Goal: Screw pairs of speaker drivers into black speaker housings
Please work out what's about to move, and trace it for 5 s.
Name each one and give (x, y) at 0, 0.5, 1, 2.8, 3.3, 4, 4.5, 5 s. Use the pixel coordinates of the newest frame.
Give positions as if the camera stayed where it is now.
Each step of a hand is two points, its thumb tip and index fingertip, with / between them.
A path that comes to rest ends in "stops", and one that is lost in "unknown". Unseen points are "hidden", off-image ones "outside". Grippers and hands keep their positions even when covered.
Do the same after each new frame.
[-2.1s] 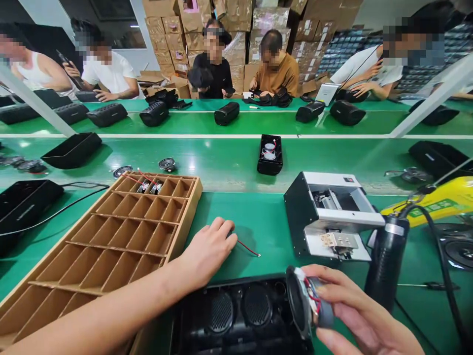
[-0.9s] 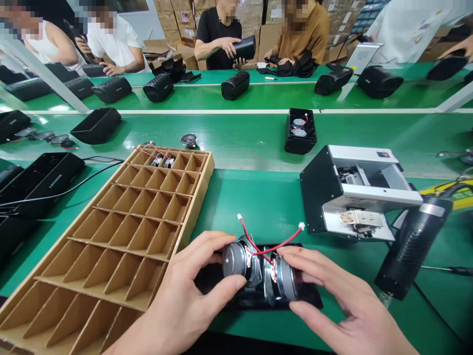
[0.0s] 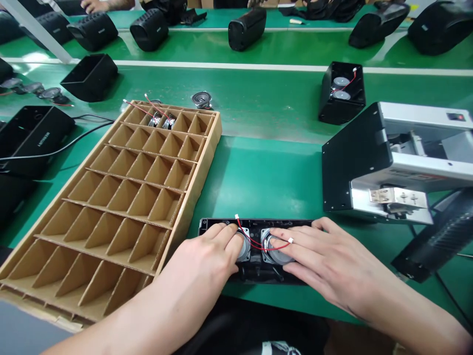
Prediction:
round speaker driver with red wire: (276, 246) (276, 246) (276, 246) (300, 242) stops
round speaker driver with red wire: (238, 245) (240, 246) (240, 245) (263, 230) stops
black speaker housing panel: (257, 251) (257, 251) (257, 251) (263, 246) (288, 243) stops
black electric screwdriver: (438, 237) (438, 237) (438, 237) (436, 230) outside hidden hidden hidden
left hand: (231, 260)/(244, 253) (238, 263)/(247, 254) (237, 258)/(247, 252) (261, 294)/(283, 249) (239, 240)/(272, 241) (266, 249)/(299, 237) (274, 260)/(308, 244) (270, 261)/(304, 243)
right hand: (287, 259)/(274, 248) (287, 259)/(274, 252) (286, 259)/(270, 247) (445, 226)/(466, 199) outside unknown

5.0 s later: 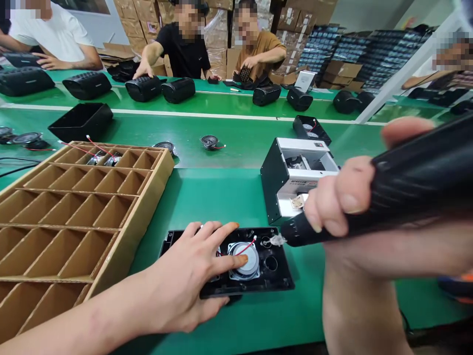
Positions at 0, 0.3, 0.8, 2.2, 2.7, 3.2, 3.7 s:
black electric screwdriver: (392, 182) (369, 161) (326, 171) outside outside (387, 173) (292, 172)
left hand: (221, 293)/(249, 260) (220, 290)/(251, 261) (215, 288)/(249, 260) (214, 282)/(249, 262) (231, 284)/(252, 250) (225, 304)/(251, 268) (223, 310)/(250, 271)

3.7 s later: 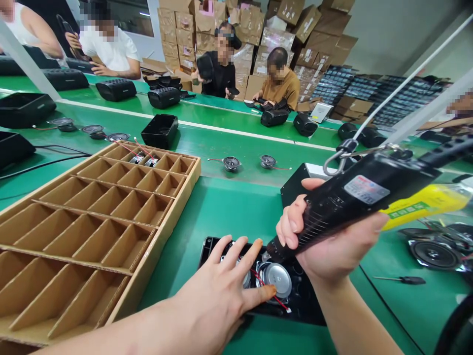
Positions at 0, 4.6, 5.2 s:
black electric screwdriver: (347, 200) (430, 222) (370, 197)
left hand: (247, 329)/(277, 291) (235, 306)/(260, 280) (239, 302)/(261, 279)
right hand: (408, 210)/(304, 185) outside/(421, 177) (401, 218)/(317, 186)

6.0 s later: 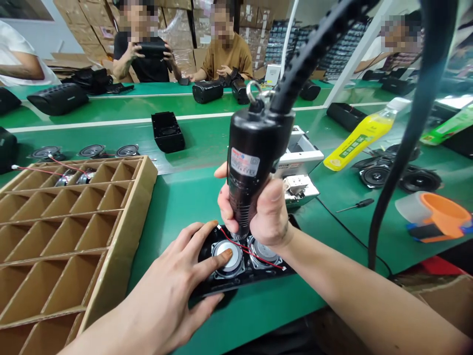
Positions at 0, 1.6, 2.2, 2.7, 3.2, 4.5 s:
black electric screwdriver: (250, 168) (449, 99) (343, 120) hidden (177, 169) (191, 191)
right hand: (277, 179)/(225, 182) outside/(371, 103) unknown

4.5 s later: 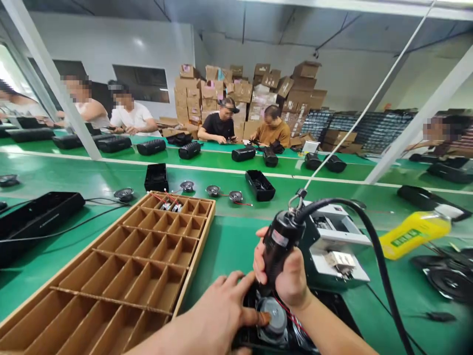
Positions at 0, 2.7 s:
round speaker driver with black cone: (236, 197) (261, 203)
left hand: outside/(276, 323) (262, 207)/(258, 201)

